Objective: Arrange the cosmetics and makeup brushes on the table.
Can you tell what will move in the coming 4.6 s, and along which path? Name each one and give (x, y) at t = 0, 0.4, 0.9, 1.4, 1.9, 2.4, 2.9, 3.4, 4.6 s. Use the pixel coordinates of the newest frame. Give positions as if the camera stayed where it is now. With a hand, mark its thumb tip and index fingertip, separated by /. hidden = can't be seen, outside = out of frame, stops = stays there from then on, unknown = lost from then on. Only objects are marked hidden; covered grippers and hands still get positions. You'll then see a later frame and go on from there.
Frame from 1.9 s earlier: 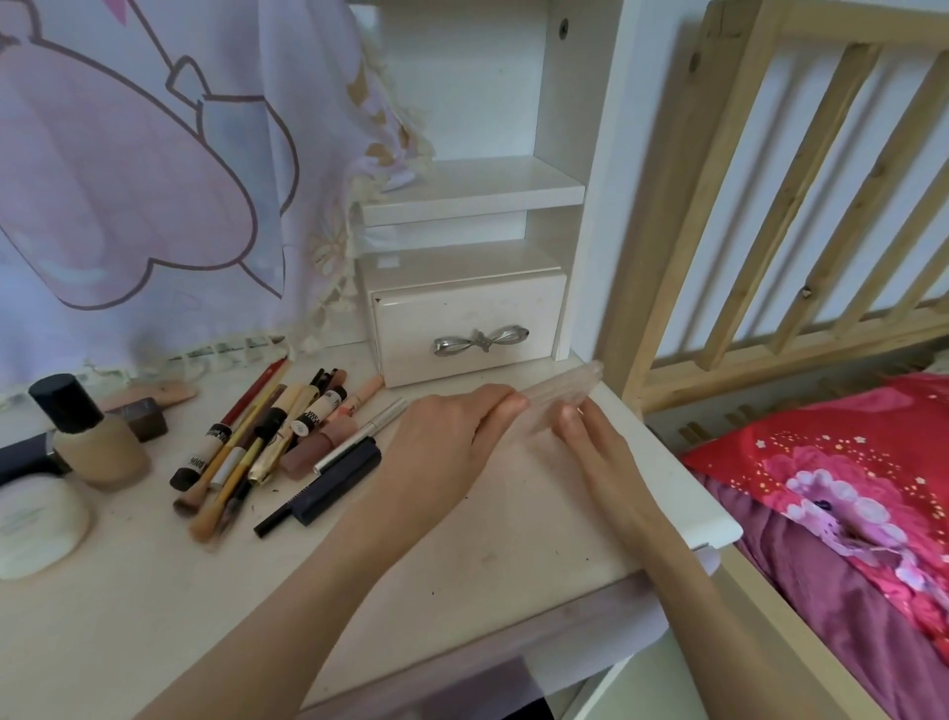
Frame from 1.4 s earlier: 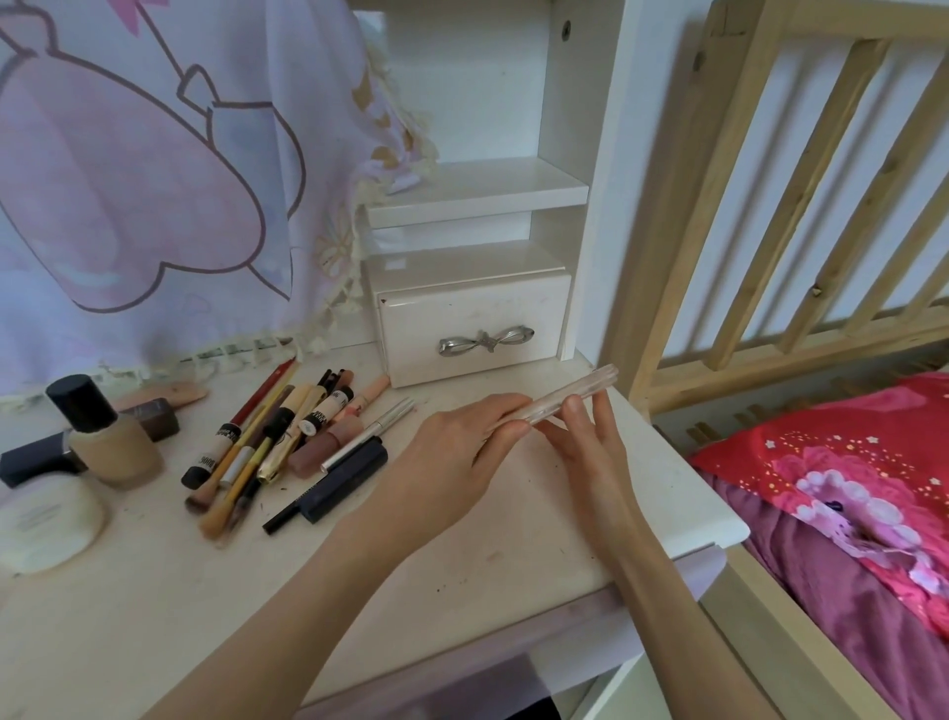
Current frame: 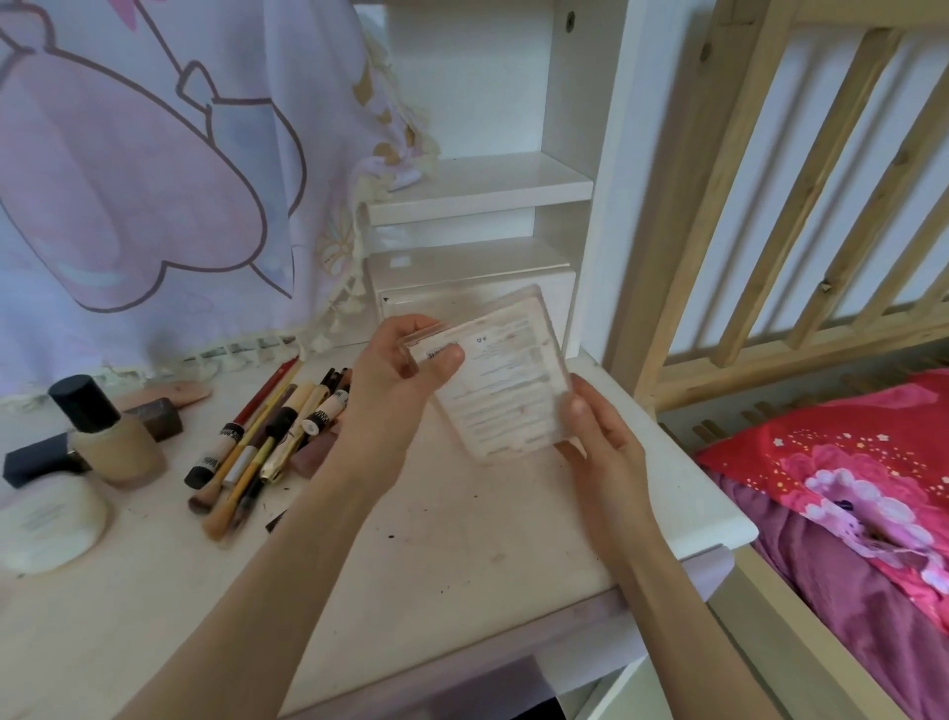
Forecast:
clear false eyelash case: (497, 377) (524, 391) (535, 393) (555, 427) (553, 417) (525, 407) (523, 426) (526, 433) (432, 439)
left hand: (457, 350)/(445, 324) (484, 399)/(454, 383) (478, 419)/(463, 413) (516, 464)/(519, 424) (531, 414)/(545, 404) (502, 367)/(517, 367) (504, 306)/(517, 308) (478, 318)/(500, 302) outside
right hand: (566, 397)/(554, 376) (602, 384)/(554, 372) (605, 386)/(566, 368) (599, 403)/(566, 387) (567, 411)/(586, 371) (539, 412)/(560, 375) (562, 438)/(587, 408) (567, 466)/(585, 400) outside

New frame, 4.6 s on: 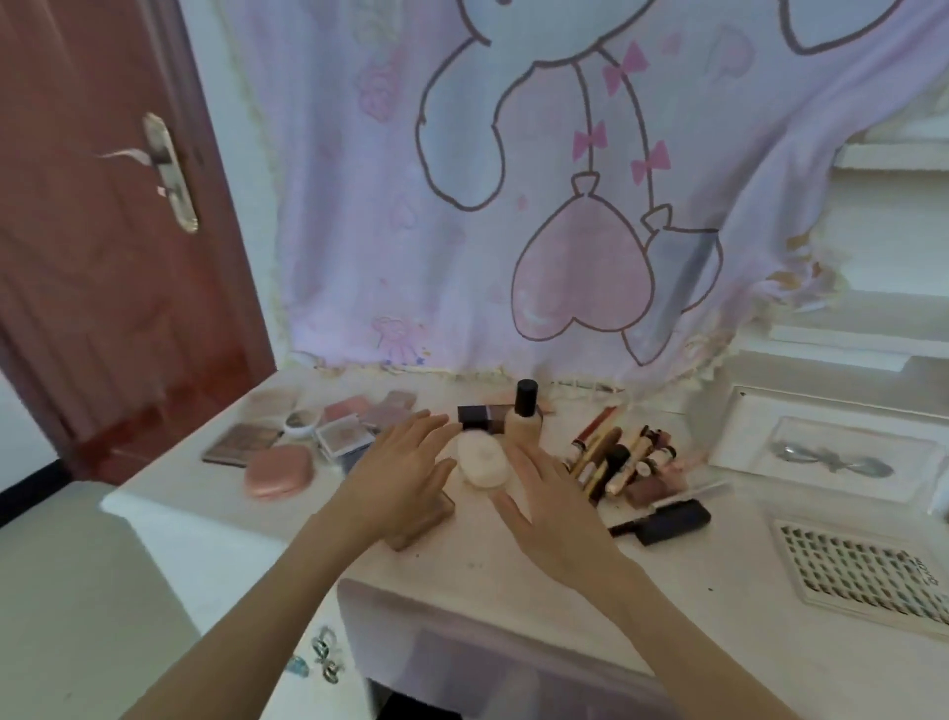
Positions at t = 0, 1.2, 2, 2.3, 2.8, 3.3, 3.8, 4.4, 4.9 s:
gray rectangular mirrored powder compact: (353, 459) (353, 459) (368, 457) (356, 440) (399, 394) (387, 400) (396, 376) (394, 367) (353, 391)
left hand: (450, 463)/(448, 444) (373, 493)/(373, 484) (368, 510)/(373, 470) (355, 483)/(351, 443) (412, 457)/(411, 409) (390, 423)/(389, 377) (388, 398)/(404, 384) (377, 392)/(407, 366) (350, 359)/(365, 374)
right hand: (491, 481)/(502, 427) (417, 482)/(427, 457) (420, 483)/(423, 454) (417, 483)/(420, 472) (402, 422)/(393, 413) (402, 441)/(401, 398) (422, 378)/(431, 366) (388, 393)/(421, 351) (370, 426)/(392, 375)

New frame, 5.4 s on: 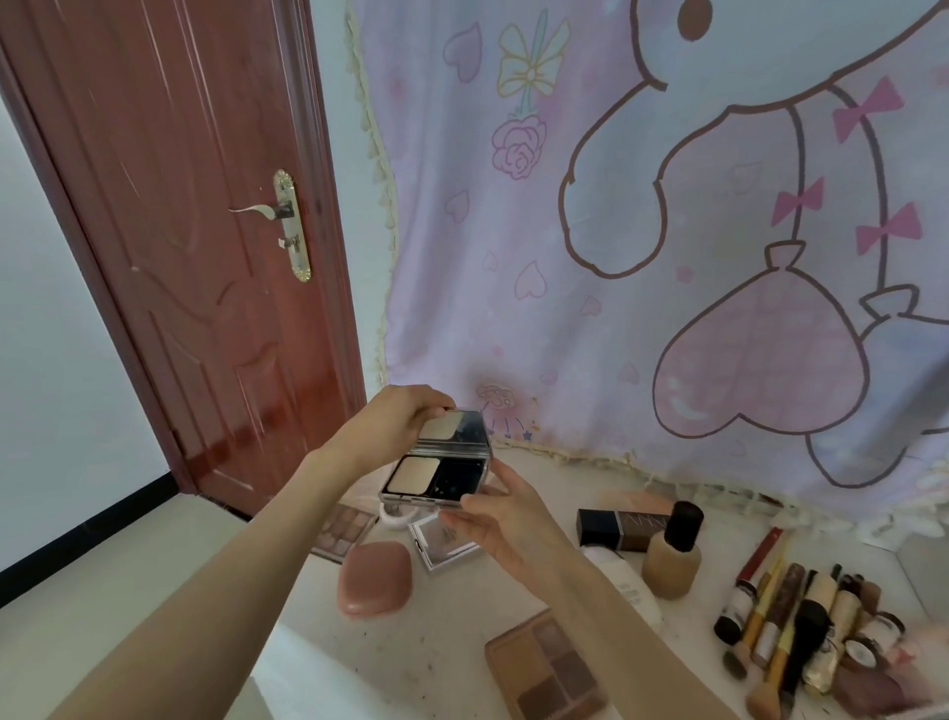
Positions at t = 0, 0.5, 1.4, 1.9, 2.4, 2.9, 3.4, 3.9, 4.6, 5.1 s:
gray rectangular mirrored powder compact: (439, 469) (428, 419) (426, 441) (428, 438) (420, 436) stops
silver square highlighter compact: (445, 540) (445, 540) (445, 540) (445, 540) (445, 540) (466, 555) (445, 499) (464, 528) (500, 521) (508, 529)
left hand: (438, 404)/(451, 407) (432, 367)/(449, 371) (421, 399)/(437, 391) (431, 406)/(440, 387) (438, 483)/(440, 461) (478, 569)/(468, 527) (447, 497)/(443, 463) (464, 533)/(465, 486) (502, 575)/(491, 503) (513, 588)/(509, 501)
right hand: (457, 511)/(454, 460) (443, 448)/(438, 426) (438, 459)/(439, 449) (435, 452)/(448, 438) (467, 496)/(462, 486) (492, 592)/(505, 543) (502, 586)/(500, 556) (506, 537)/(494, 544) (525, 500)/(491, 538) (510, 526)/(480, 539)

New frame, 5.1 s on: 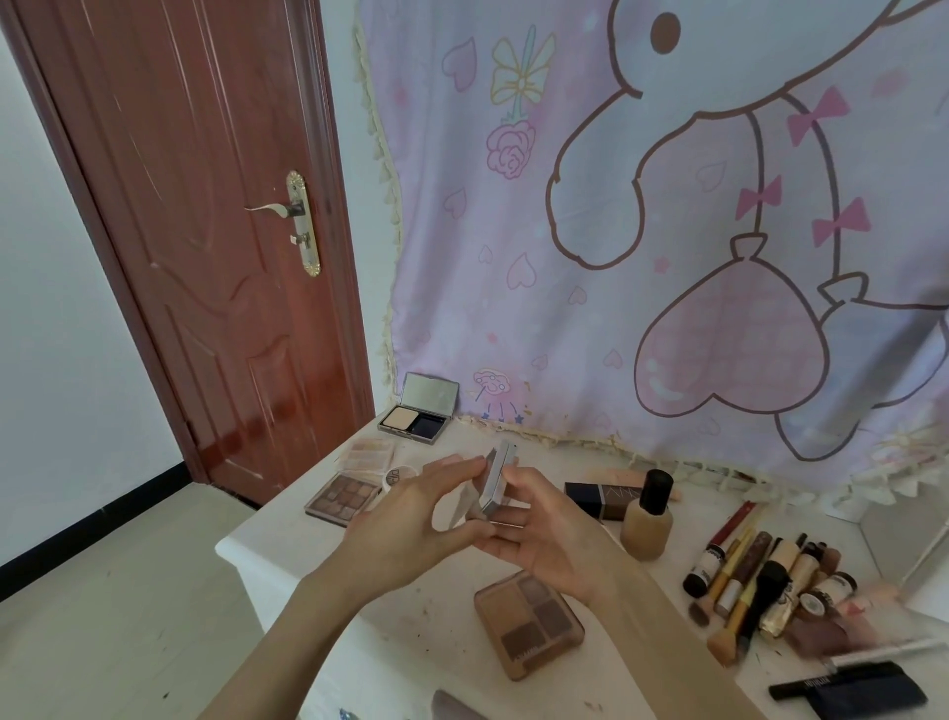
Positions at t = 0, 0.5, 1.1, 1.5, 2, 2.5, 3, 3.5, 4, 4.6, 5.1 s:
silver square highlighter compact: (492, 481) (496, 475) (466, 472) (457, 457) (471, 453) (465, 462) (456, 437) (472, 420) (459, 437) (459, 440) (463, 431)
left hand: (494, 525)/(494, 457) (493, 504)/(505, 451) (446, 432)/(454, 434) (422, 387)/(409, 369) (472, 446)/(463, 466) (461, 461)/(469, 437) (428, 401)/(455, 363) (451, 383)/(482, 362) (447, 401)/(478, 379) (453, 404)/(486, 383) (469, 469)/(480, 446)
right hand: (492, 473)/(467, 484) (497, 458)/(461, 475) (486, 446)/(447, 459) (475, 439)/(441, 446) (481, 442)/(451, 441) (479, 450)/(452, 449) (457, 449)/(451, 433) (472, 432)/(474, 410) (472, 435)/(471, 431) (477, 436)/(477, 432) (504, 459)/(498, 447)

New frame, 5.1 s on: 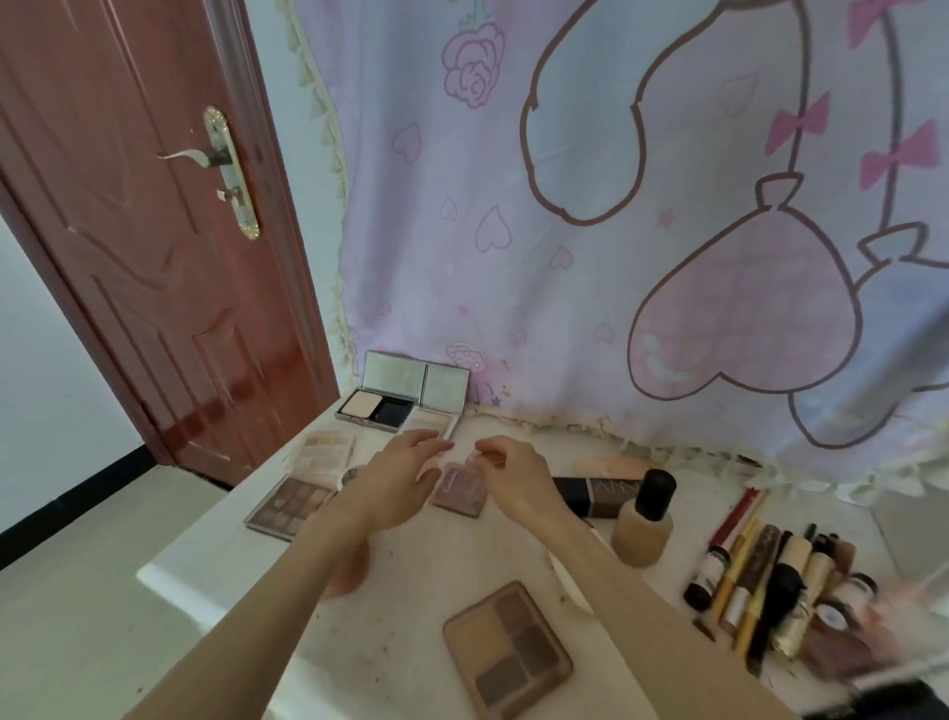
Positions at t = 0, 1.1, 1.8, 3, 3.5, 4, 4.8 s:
brown four-pan palette with clear lid: (507, 650) (514, 591) (508, 582) (450, 473) (423, 436) (487, 431) (480, 440)
left hand: (437, 468)/(451, 439) (529, 630)/(509, 592) (530, 673)/(540, 550) (435, 364)/(446, 370) (415, 345)/(426, 355) (492, 352)/(500, 359) (499, 372)/(510, 371)
right hand: (478, 456)/(471, 441) (536, 625)/(543, 551) (547, 539)/(486, 542) (492, 466)/(457, 466) (456, 480)/(466, 446) (493, 466)/(491, 472) (464, 488)/(488, 453)

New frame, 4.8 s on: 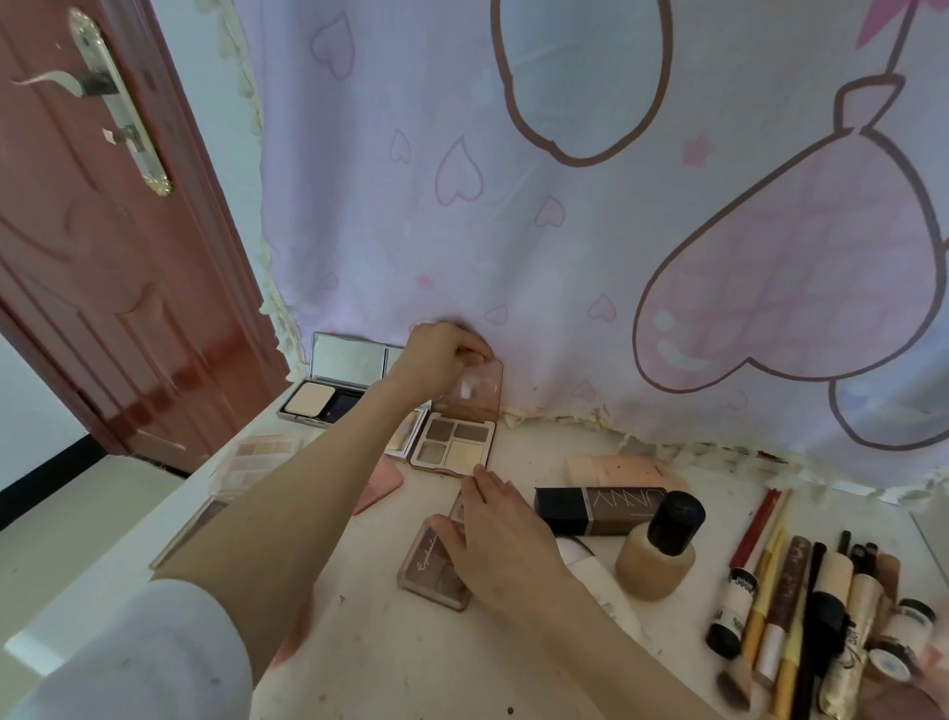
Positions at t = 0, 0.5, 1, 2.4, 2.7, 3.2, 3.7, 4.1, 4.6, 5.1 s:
white nine-pan palette with clear lid: (255, 463) (255, 463) hidden (245, 493) (277, 525) (348, 563) (384, 592) (382, 596) (394, 599) (372, 566)
small round white eyeshadow pot: (304, 509) (304, 509) (304, 509) (329, 597) (354, 619) (348, 675) stops
small pink square blush: (377, 482) (377, 482) (377, 482) (413, 541) (436, 558) hidden hidden hidden hidden hidden
small brown square compact: (437, 566) (437, 566) (437, 566) (462, 629) (501, 659) hidden hidden hidden hidden hidden
left hand: (474, 357)/(488, 355) (452, 368)/(471, 358) (278, 467)/(304, 443) (263, 500)/(243, 462) (294, 533)/(277, 487) (378, 622)/(331, 489) (390, 648)/(399, 515) (415, 659)/(406, 521) (400, 686)/(390, 509) (306, 545)/(329, 490)
right hand: (433, 509)/(463, 458) (437, 521)/(464, 465) (320, 579)/(354, 505) (346, 648)/(337, 548) (363, 655)/(357, 570) (409, 552)/(365, 531) (402, 584)/(344, 566) (394, 592)/(342, 554) (400, 608)/(341, 565) (392, 592)/(375, 535)

